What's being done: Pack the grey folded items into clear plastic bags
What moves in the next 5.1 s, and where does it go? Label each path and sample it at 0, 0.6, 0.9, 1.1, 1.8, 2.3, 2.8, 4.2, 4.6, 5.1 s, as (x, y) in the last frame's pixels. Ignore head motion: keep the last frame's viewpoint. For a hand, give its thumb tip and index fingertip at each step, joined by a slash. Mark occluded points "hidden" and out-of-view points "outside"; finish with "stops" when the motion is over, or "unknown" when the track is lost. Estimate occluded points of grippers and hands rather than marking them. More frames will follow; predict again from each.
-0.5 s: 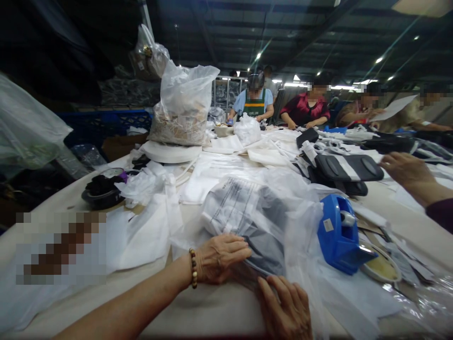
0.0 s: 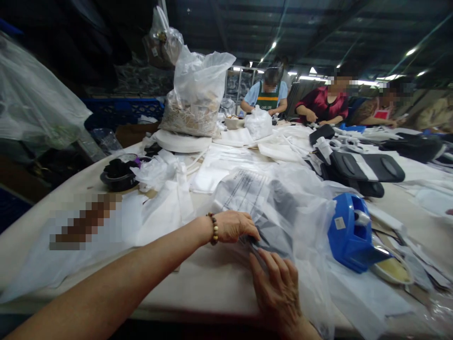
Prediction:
grey folded item in clear plastic bag: (256, 212) (256, 217) (256, 218) (254, 216) (252, 216) (250, 218) (254, 211) (282, 206) (284, 215) (278, 213)
left hand: (239, 233)/(258, 242) (240, 232)/(257, 240) (240, 230)/(255, 240) (244, 245)/(253, 245) (248, 245)/(253, 248) (239, 256)/(251, 245) (248, 254)/(258, 241) (262, 173)/(261, 160) (256, 182)/(255, 173) (245, 157)/(246, 142)
right hand: (264, 274)/(251, 259) (231, 252)/(225, 248) (220, 247)/(211, 245) (220, 259)/(211, 255) (251, 277)/(244, 272) (252, 277)/(243, 273) (275, 271)/(262, 265) (328, 149)/(333, 158) (325, 151)/(326, 161) (325, 150)/(330, 156)

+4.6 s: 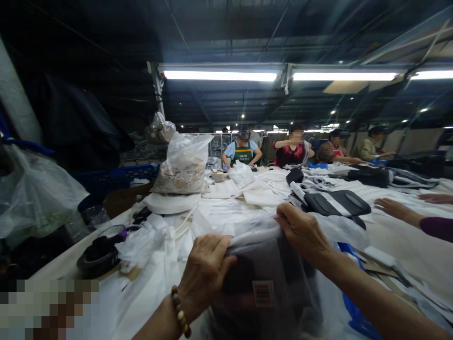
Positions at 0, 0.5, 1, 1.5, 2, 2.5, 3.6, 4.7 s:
grey folded item in clear plastic bag: (262, 281) (259, 279) (260, 276) (258, 273) (264, 277) (261, 283) (264, 286) (273, 296)
left hand: (234, 249)/(233, 239) (224, 224)/(223, 210) (217, 212)/(219, 217) (235, 217)/(229, 209) (236, 214)/(230, 222) (238, 233)/(216, 238) (242, 260)/(237, 248) (238, 285)/(242, 265)
right hand: (280, 214)/(284, 221) (280, 212)/(286, 216) (285, 211)/(291, 216) (286, 211)/(293, 215) (280, 209)/(286, 215) (268, 228)/(288, 233) (288, 264)/(288, 241) (310, 278)/(303, 265)

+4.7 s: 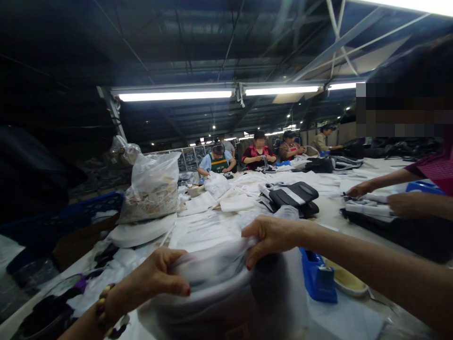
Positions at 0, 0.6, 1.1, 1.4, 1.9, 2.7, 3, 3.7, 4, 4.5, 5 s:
grey folded item in clear plastic bag: (223, 295) (218, 286) (208, 316) (209, 313) (209, 311) (206, 310) (206, 310) (206, 314) stops
left hand: (190, 296)/(200, 276) (184, 265)/(176, 275) outside outside outside outside outside outside outside outside outside
right hand: (249, 269)/(249, 259) (248, 255)/(250, 253) outside outside outside (315, 326)/(315, 319) (330, 321)/(338, 330) outside outside outside outside

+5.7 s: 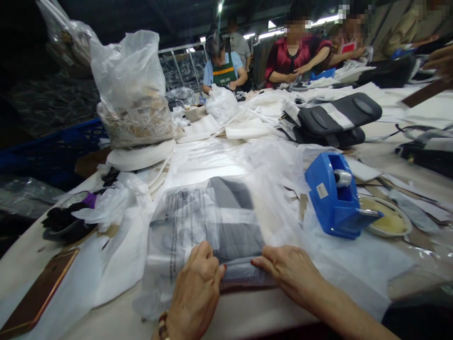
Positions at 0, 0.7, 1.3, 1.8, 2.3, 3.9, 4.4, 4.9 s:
grey folded item in clear plastic bag: (207, 234) hidden hidden (198, 242) (199, 241) (170, 253) (181, 247) (200, 240)
strip of clear tape: hidden hidden (371, 220) (249, 274) hidden hidden hidden hidden

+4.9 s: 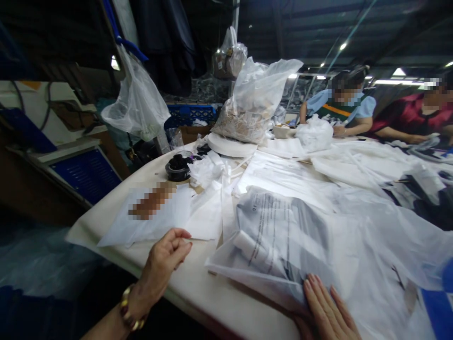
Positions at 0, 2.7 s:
left hand: (190, 248)/(190, 242) (232, 243)/(222, 258)
right hand: (301, 314)/(309, 288) (279, 290)/(282, 304)

